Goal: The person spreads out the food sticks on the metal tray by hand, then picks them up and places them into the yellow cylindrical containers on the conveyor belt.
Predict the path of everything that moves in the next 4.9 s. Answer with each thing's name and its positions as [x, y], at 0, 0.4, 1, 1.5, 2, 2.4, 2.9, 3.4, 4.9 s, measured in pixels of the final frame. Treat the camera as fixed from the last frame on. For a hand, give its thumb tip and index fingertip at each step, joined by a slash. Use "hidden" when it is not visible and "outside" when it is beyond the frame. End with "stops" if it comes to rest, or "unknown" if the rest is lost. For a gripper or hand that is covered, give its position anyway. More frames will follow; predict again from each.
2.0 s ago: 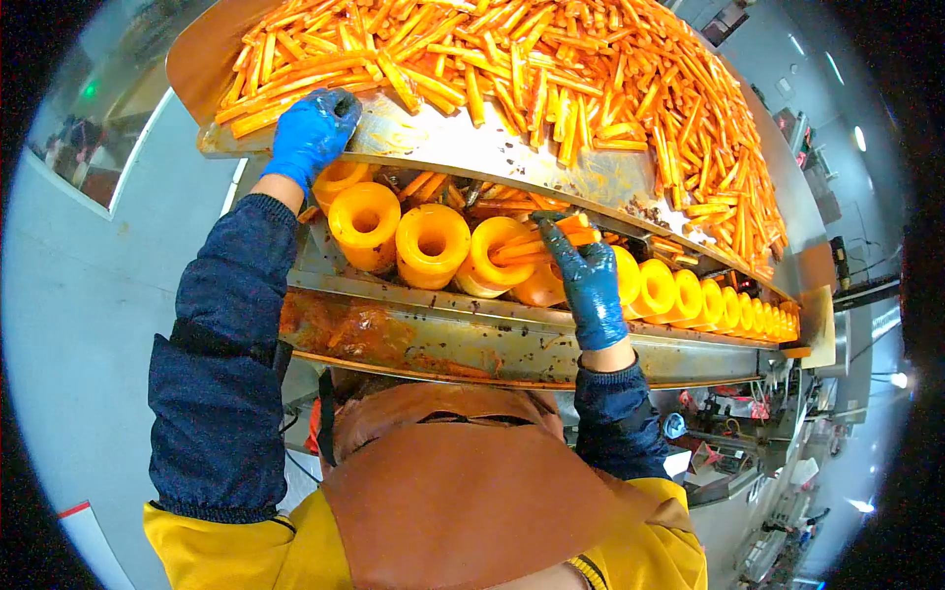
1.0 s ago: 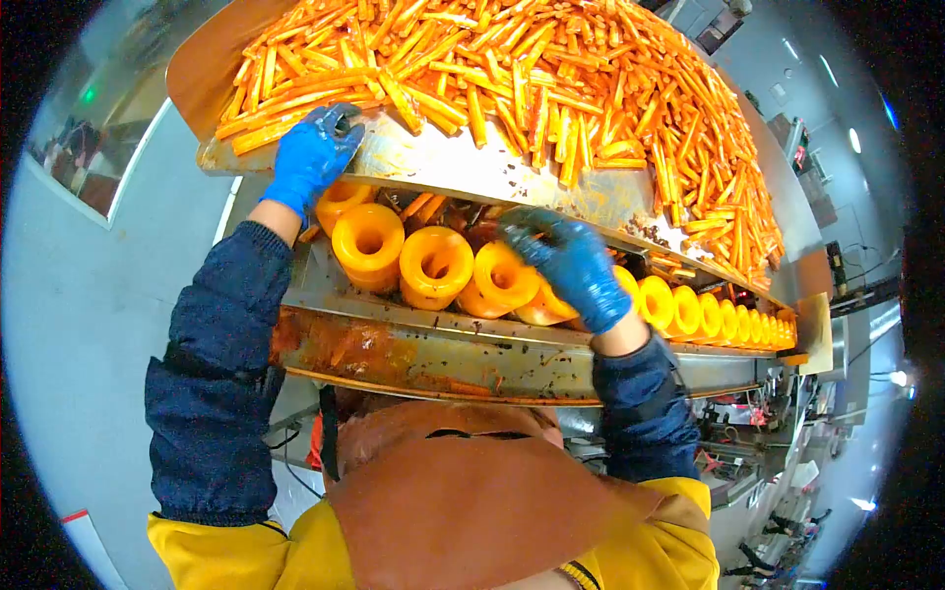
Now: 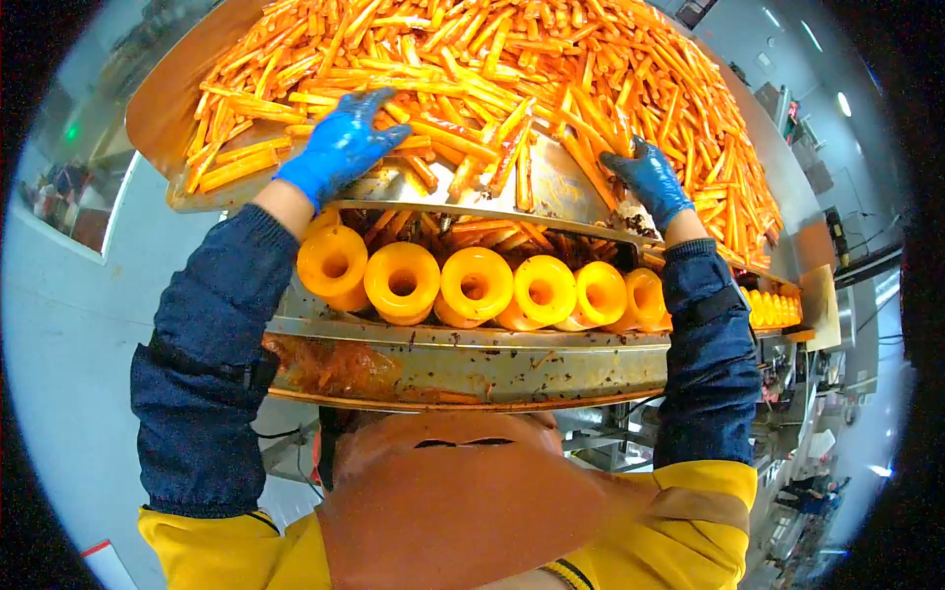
bunch of orange food sticks: [602, 159] [588, 210] [521, 197] [527, 249] [482, 230] hidden hidden hidden hidden
small bunch of orange food sticks: hidden hidden [439, 383] [439, 383] [439, 383] [437, 382] [511, 327] [438, 285] hidden
left hand: [407, 134]/[393, 92] [343, 156]/[333, 130] [347, 155]/[333, 136] [346, 152]/[333, 137] [345, 153]/[333, 136] [345, 150]/[333, 133] [343, 150]/[332, 137] stops
right hand: [606, 153]/[626, 141] [590, 226]/[589, 203] [492, 228]/[490, 202] [505, 252]/[501, 221] [451, 242]/[467, 217] [437, 373]/[435, 362] [489, 326]/[490, 301] [420, 292]/[434, 255] [484, 270]/[522, 221]

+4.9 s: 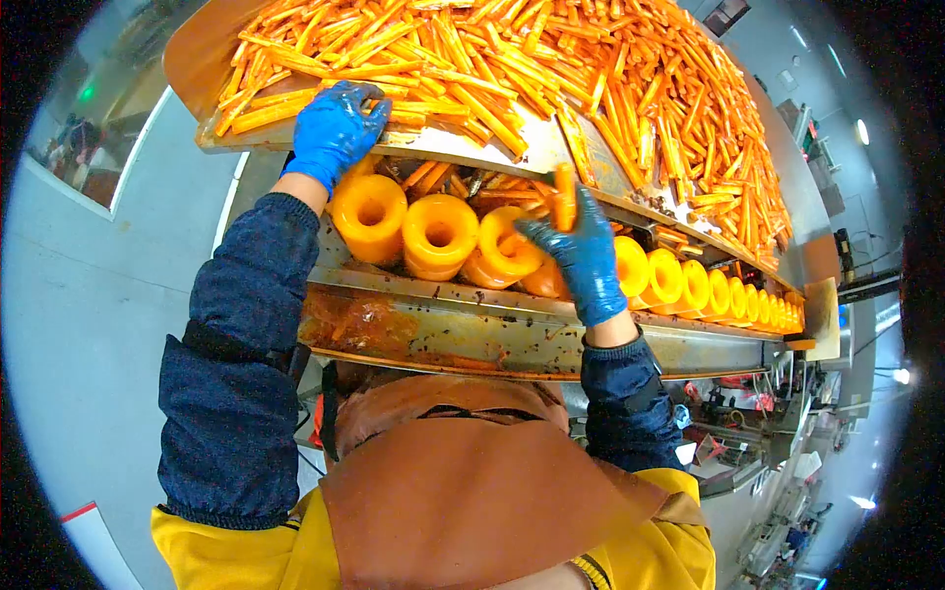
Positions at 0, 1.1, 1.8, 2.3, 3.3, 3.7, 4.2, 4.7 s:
bunch of orange food sticks: hidden [575, 130] [639, 135] [455, 220] hidden hidden hidden hidden
bunch of orange food sticks: hidden hidden hidden hidden [644, 160] [620, 156] [631, 193] [624, 201]
left hand: [385, 102]/[372, 93] [406, 113]/[383, 90] [395, 109]/[378, 94] stops
right hand: [519, 227]/[557, 185] [573, 146]/[588, 129] [626, 142]/[630, 130] [457, 222]/[466, 208] [631, 140]/[641, 145] [599, 141]/[620, 144] [665, 203]/[661, 187] [579, 217]/[593, 205]

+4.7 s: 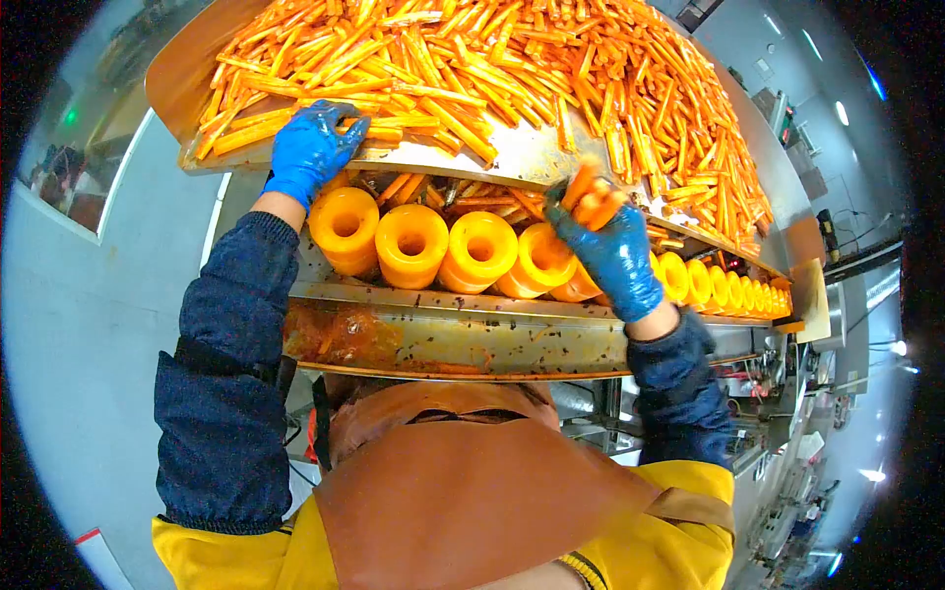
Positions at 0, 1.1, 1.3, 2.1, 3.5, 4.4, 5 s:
bunch of orange food sticks: [591, 199] [586, 237] [535, 234] hidden hidden hidden hidden
bunch of orange food sticks: hidden hidden hidden [631, 151] [512, 225] [441, 199] [411, 219]
bunch of orange food sticks: hidden hidden hidden hidden [279, 52] [263, 166] [257, 194]
left hand: [366, 122]/[351, 112] [365, 122]/[350, 114] [365, 121]/[351, 113] [430, 139]/[440, 80] [319, 72]/[297, 67] [274, 176]/[292, 162] [278, 204]/[291, 186]
right hand: [547, 217]/[561, 205] [585, 217]/[595, 197] [513, 224]/[520, 201] [646, 137]/[649, 139] [490, 213]/[494, 185] [440, 192]/[431, 177] [440, 234]/[454, 198]

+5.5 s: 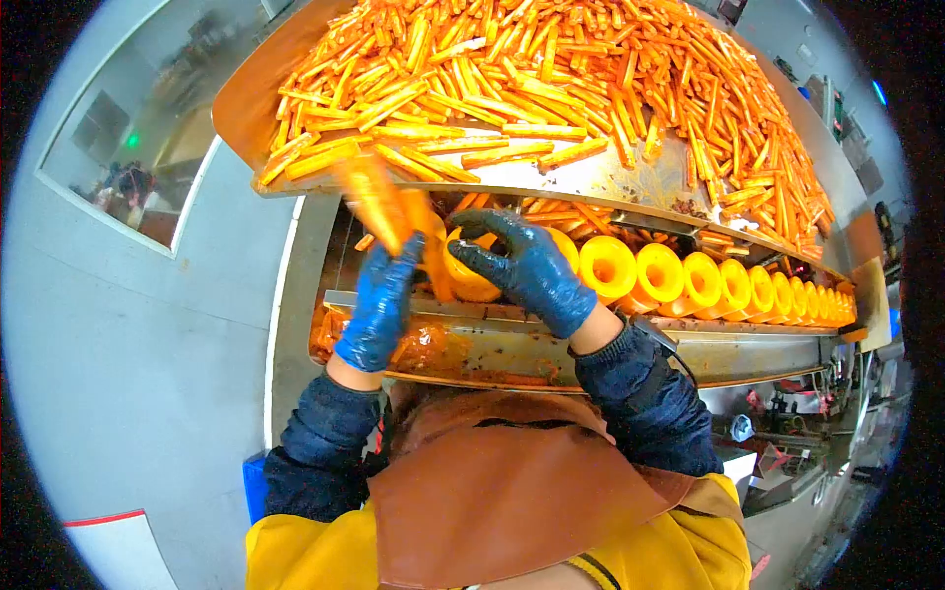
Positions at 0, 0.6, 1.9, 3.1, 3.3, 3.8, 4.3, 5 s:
bunch of orange food sticks: hidden hidden hidden [393, 84] [455, 169] [445, 172] hidden hidden
bunch of orange food sticks: hidden hidden hidden hidden [423, 126] [423, 126] [423, 126] [447, 128]
left hand: [418, 237]/[422, 221] [383, 261]/[389, 240] [413, 186]/[426, 151] [419, 86]/[414, 83] [479, 201]/[479, 193] [463, 208]/[468, 192] [413, 173]/[431, 145] [369, 141]/[373, 124]
right hand: [460, 250]/[471, 229] [470, 246]/[485, 210] [697, 177]/[699, 170] stops

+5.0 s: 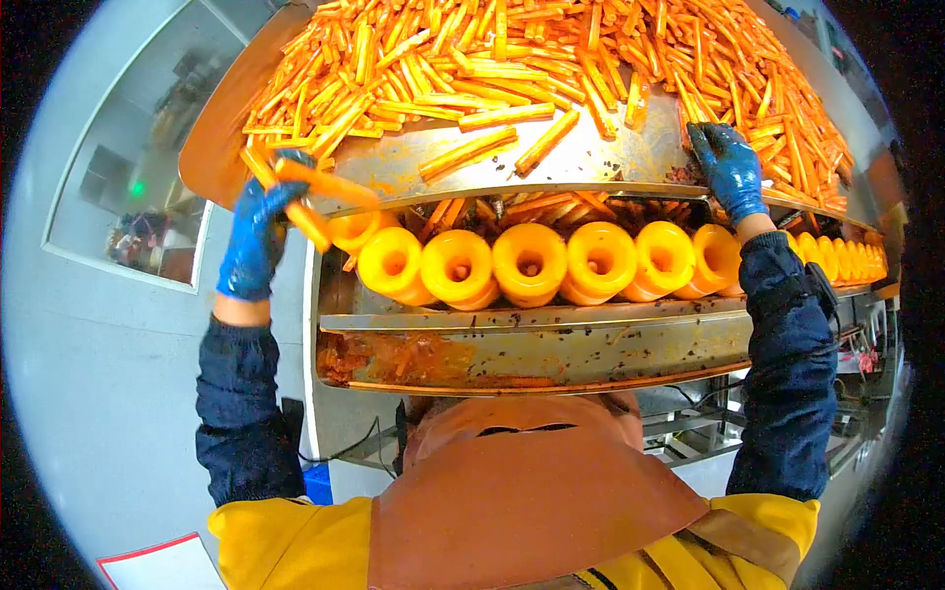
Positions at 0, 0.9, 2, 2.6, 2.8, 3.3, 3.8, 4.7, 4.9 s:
bunch of orange food sticks: hidden [312, 162] [349, 140] [429, 251] [417, 218] [495, 209] [507, 221] hidden hidden
bunch of orange food sticks: hidden hidden [524, 144] [524, 144] [524, 144] [524, 144] [524, 144] [538, 130] [486, 42]
left hand: [300, 183]/[306, 161] [310, 190]/[288, 156] [360, 130]/[344, 104] [444, 268]/[456, 230] [429, 222]/[429, 180] [517, 219]/[518, 180] [526, 239]/[538, 207] [535, 152]/[542, 112] [486, 78]/[474, 59]

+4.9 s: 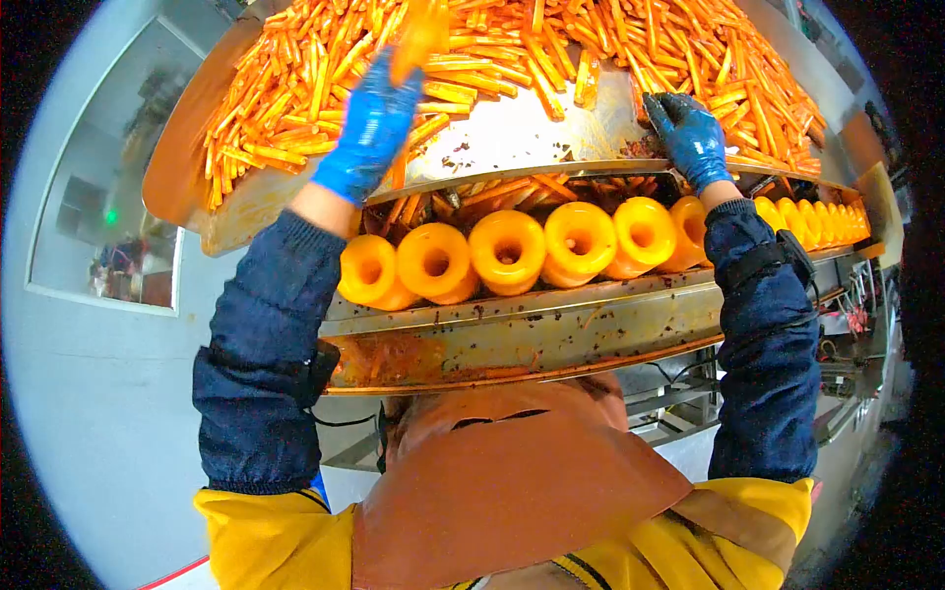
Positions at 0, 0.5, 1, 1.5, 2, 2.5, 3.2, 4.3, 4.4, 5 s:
bunch of orange food sticks: [419, 37] [409, 156] [455, 241] [405, 253] [453, 246] hidden hidden hidden hidden hidden
bunch of orange food sticks: hidden hidden [568, 83] [568, 83] [577, 86] [545, 103] [552, 186] [656, 209] [660, 202] [580, 210]
bunch of orange food sticks: hidden hidden [395, 147] [395, 147] [395, 147] [420, 131] [271, 166] [307, 245] [312, 244] [331, 239]
left hand: [420, 73]/[408, 55] [426, 182]/[408, 163] [428, 257]/[450, 223] [358, 259]/[365, 247] [438, 256]/[436, 221] [395, 145]/[397, 126] [297, 170]/[301, 148] [333, 255]/[334, 231] [336, 254]/[336, 230] [354, 251]/[357, 224]
right hand: [648, 101]/[659, 104] [648, 100]/[658, 103] [648, 100]/[657, 103] [644, 102]/[652, 107] [578, 71]/[601, 65] [519, 85]/[536, 75] [520, 209]/[524, 194] [631, 229]/[633, 216] [634, 207]/[631, 201] [556, 215]/[558, 191]

